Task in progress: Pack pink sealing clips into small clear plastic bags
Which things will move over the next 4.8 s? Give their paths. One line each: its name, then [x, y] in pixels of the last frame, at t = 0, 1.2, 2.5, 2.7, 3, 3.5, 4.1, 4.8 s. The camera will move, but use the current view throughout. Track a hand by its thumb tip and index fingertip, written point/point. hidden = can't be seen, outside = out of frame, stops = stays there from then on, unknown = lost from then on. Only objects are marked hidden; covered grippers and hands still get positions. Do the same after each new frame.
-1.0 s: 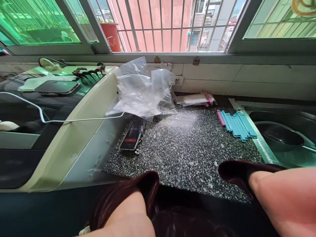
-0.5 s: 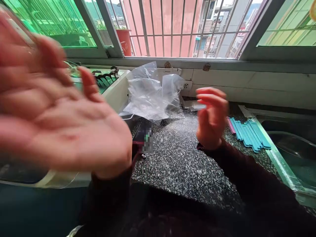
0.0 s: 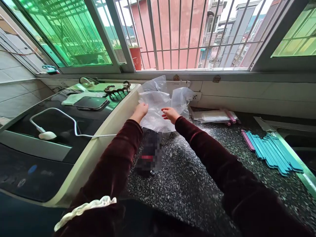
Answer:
small clear plastic bag: hidden [182, 127] [211, 159] [211, 160] [212, 160] [213, 160] [208, 156] [208, 163]
left hand: [147, 104]/[148, 108] [176, 126]/[177, 126] [202, 161]/[201, 162] [202, 161]/[201, 162] [202, 160]/[201, 161] [202, 161]/[201, 161] [194, 155]/[195, 158] [196, 157]/[195, 159]
right hand: [162, 111]/[159, 111] [190, 129]/[189, 128] [221, 167]/[219, 167] [222, 167]/[220, 167] [225, 167]/[224, 169] [225, 166]/[225, 168] [223, 170]/[221, 168] [220, 172]/[222, 167]

